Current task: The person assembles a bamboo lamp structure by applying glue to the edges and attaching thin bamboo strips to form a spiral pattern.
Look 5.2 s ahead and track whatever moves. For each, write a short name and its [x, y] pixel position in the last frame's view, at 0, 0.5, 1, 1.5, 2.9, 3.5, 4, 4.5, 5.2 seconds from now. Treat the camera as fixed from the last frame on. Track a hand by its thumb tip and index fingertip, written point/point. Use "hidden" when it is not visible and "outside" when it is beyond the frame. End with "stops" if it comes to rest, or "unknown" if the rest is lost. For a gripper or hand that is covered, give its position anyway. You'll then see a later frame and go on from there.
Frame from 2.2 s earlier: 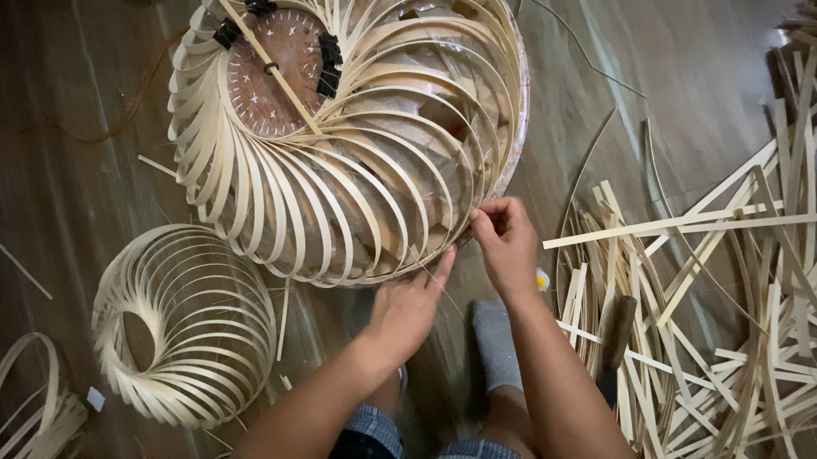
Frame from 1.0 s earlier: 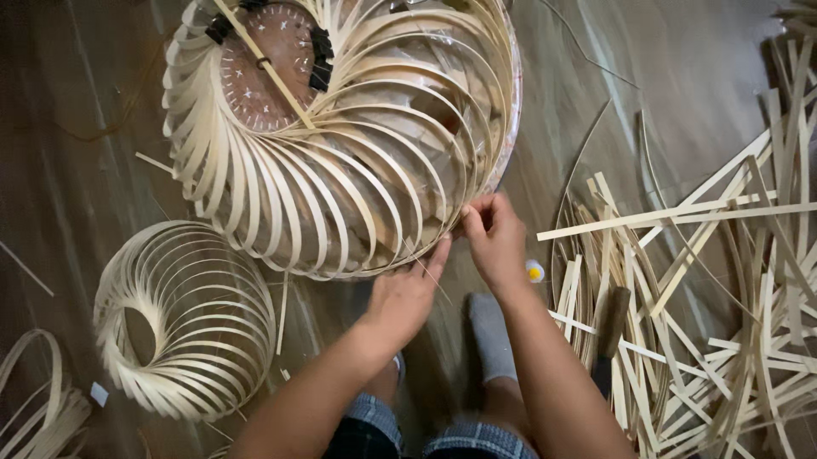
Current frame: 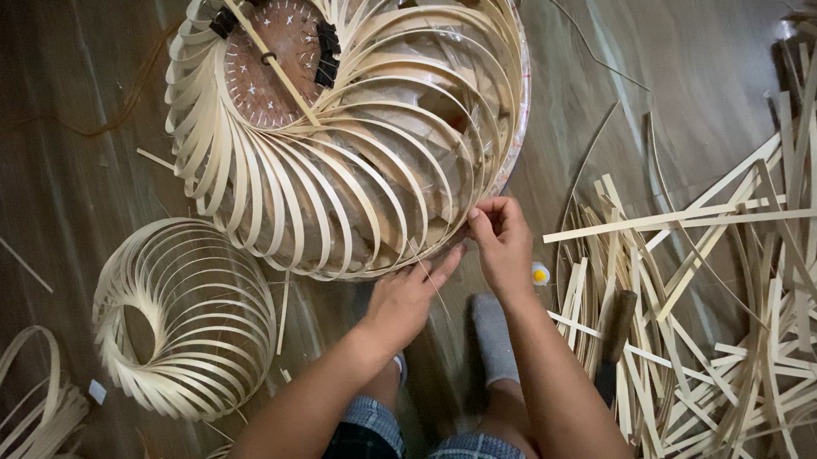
large spiral bamboo lamp on a round mold: [346, 110] [327, 98] [308, 85] stops
left hand: [421, 285]/[459, 249] [370, 306]/[374, 287] [394, 287]/[399, 247] [412, 273]/[420, 231] [379, 280]/[387, 248] [379, 286]/[383, 253] [376, 277]/[370, 237] [345, 278]/[332, 248] [348, 284]/[330, 250]
right hand: [475, 211]/[477, 211] [452, 254]/[483, 208] [468, 192]/[479, 170] [440, 213]/[448, 218] [424, 237]/[417, 228] [405, 256]/[385, 240] [407, 241]/[383, 228] [369, 261]/[351, 239] [366, 272]/[340, 252]

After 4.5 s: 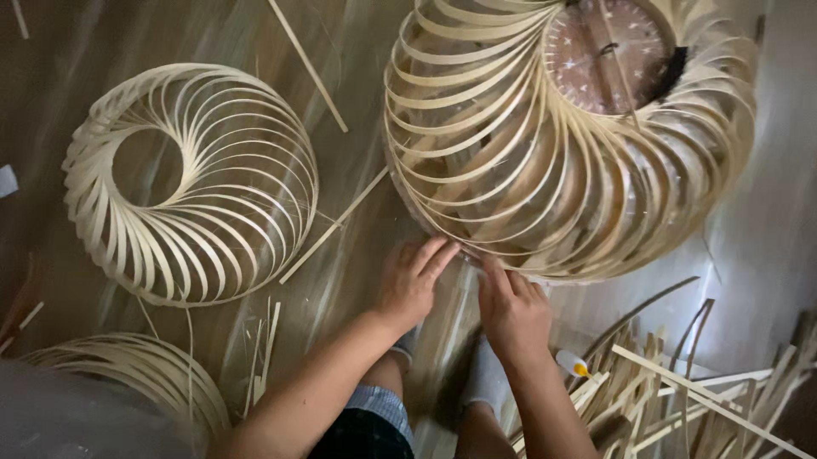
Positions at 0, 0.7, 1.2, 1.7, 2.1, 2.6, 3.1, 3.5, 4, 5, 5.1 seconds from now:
large spiral bamboo lamp on a round mold: [571, 112] [571, 112] [571, 112] [571, 112] [571, 112] [571, 112] [571, 112] [571, 112] [571, 112] [585, 126] [579, 129]
left hand: [435, 271]/[456, 242] [421, 273]/[444, 239] [420, 261]/[441, 229] [399, 239]/[419, 202] [395, 225]/[407, 190] [393, 217]/[404, 182] [383, 213]/[402, 173] [392, 216]/[406, 174] [384, 217]/[406, 176] [400, 198]/[402, 183] [407, 215]/[410, 202]
right hand: [484, 278]/[489, 252] [476, 286]/[476, 257] [464, 283]/[466, 243] [444, 267]/[438, 225] [437, 256]/[435, 209] [427, 256]/[423, 210] [433, 232]/[442, 210] [437, 219]/[444, 231] [434, 213]/[440, 223] [552, 414]/[561, 407] [562, 411]/[595, 408]

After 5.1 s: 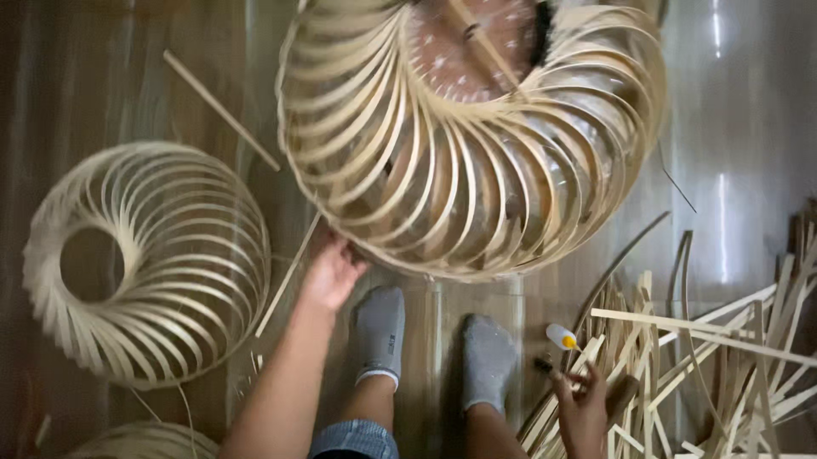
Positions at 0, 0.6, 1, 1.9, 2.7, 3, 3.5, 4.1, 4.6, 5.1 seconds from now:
large spiral bamboo lamp on a round mold: [470, 108] [523, 139] [520, 144] [569, 157] stops
small glue bottle with yellow nozzle: [562, 337] [575, 347] [616, 356] [701, 361] [710, 355] [696, 363] [681, 363] [642, 361] [622, 362] [582, 356]
left hand: [347, 233]/[352, 219] [395, 274]/[400, 259] [385, 272]/[392, 255] [443, 332]/[442, 302] [391, 379]/[404, 319] stops
right hand: [556, 378]/[588, 367] [557, 347]/[580, 330] [582, 356]/[606, 346] [661, 350]/[684, 342] [677, 340]/[688, 335] [669, 351]/[672, 345] [652, 352]/[658, 345] [615, 351]/[625, 345] [596, 353]/[606, 346] [556, 351]/[573, 339]

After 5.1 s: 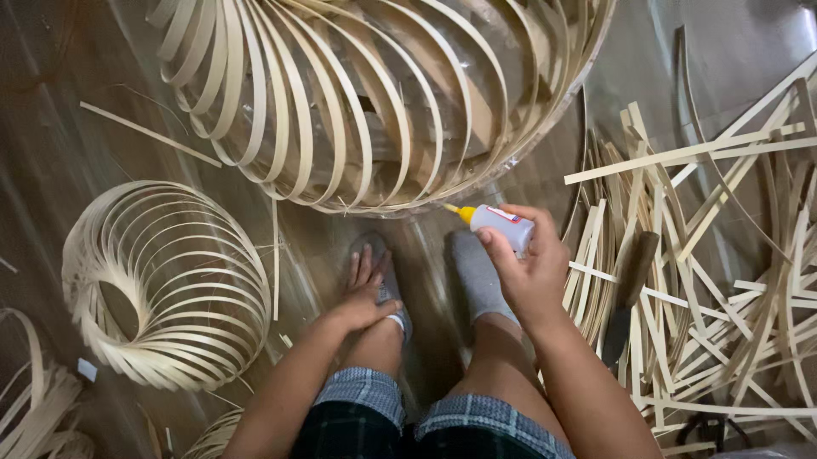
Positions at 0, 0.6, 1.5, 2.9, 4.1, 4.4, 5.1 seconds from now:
large spiral bamboo lamp on a round mold: [383, 15] [383, 15] [383, 15] outside [292, 28] stops
small glue bottle with yellow nozzle: [499, 227] [455, 233] [532, 218] hidden hidden hidden hidden
left hand: [399, 308]/[387, 254] [394, 313]/[387, 255] [402, 306]/[390, 252] [324, 210]/[323, 186] [461, 206]/[450, 139] stops
right hand: [485, 231]/[505, 210] [440, 242]/[462, 214] [520, 233]/[534, 213] [475, 201]/[513, 142] [475, 92]/[482, 104] [475, 96]/[480, 97] [489, 91]/[492, 104]

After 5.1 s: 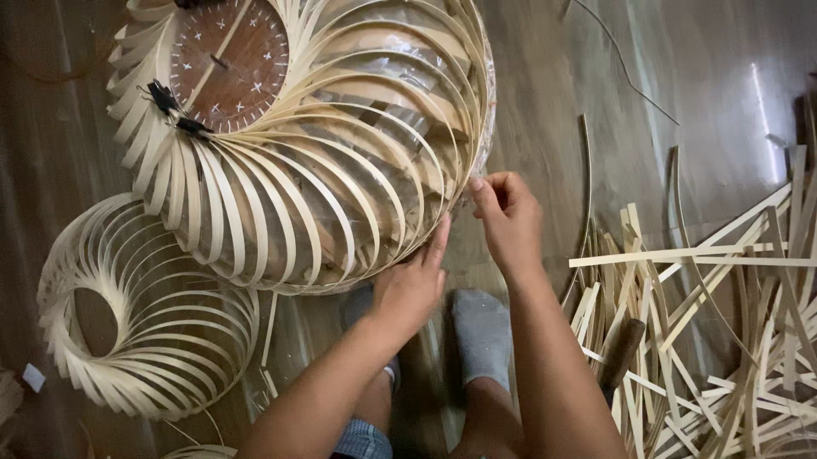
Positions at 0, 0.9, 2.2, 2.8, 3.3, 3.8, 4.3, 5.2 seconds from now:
left hand: [438, 269]/[440, 214] [418, 270]/[435, 223] [398, 284]/[408, 250] [375, 298]/[377, 266] [369, 299]/[363, 275] [353, 304]/[354, 272] [350, 301]/[354, 275] [345, 303]/[345, 275]
right hand: [474, 178]/[477, 188] [459, 192]/[468, 198] [443, 219]/[454, 223] [406, 259]/[407, 251] [394, 278]/[385, 266] [389, 279]/[375, 265] [388, 265]/[386, 259] [381, 266]/[382, 260]

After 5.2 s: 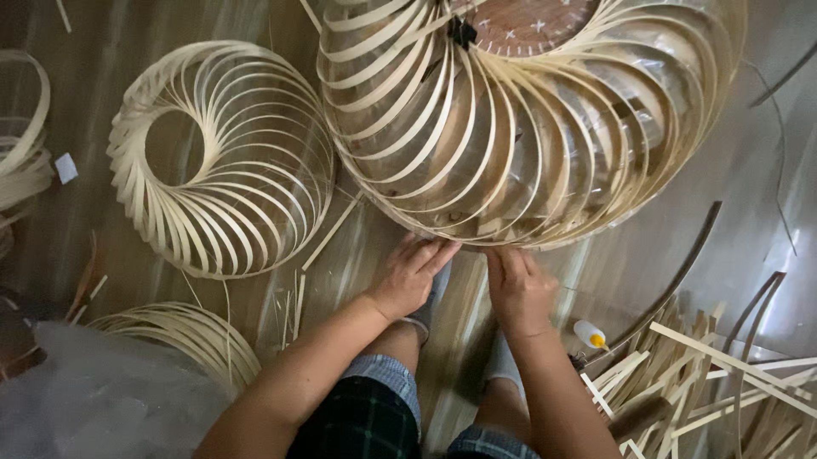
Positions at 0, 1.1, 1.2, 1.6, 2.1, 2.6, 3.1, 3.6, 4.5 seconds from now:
left hand: [432, 262]/[457, 240] [418, 261]/[439, 237] [418, 261]/[440, 237] [401, 257]/[413, 224] [398, 253]/[414, 219] [383, 235]/[386, 197] [367, 228]/[360, 186] [364, 219]/[364, 181] [357, 225]/[365, 179]
right hand: [489, 249]/[495, 245] [479, 268]/[470, 243] [480, 270]/[468, 243] [453, 264]/[445, 233] [443, 262]/[435, 228] [433, 259]/[424, 221] [419, 255]/[402, 215] [408, 245]/[388, 206] [402, 239]/[384, 210]

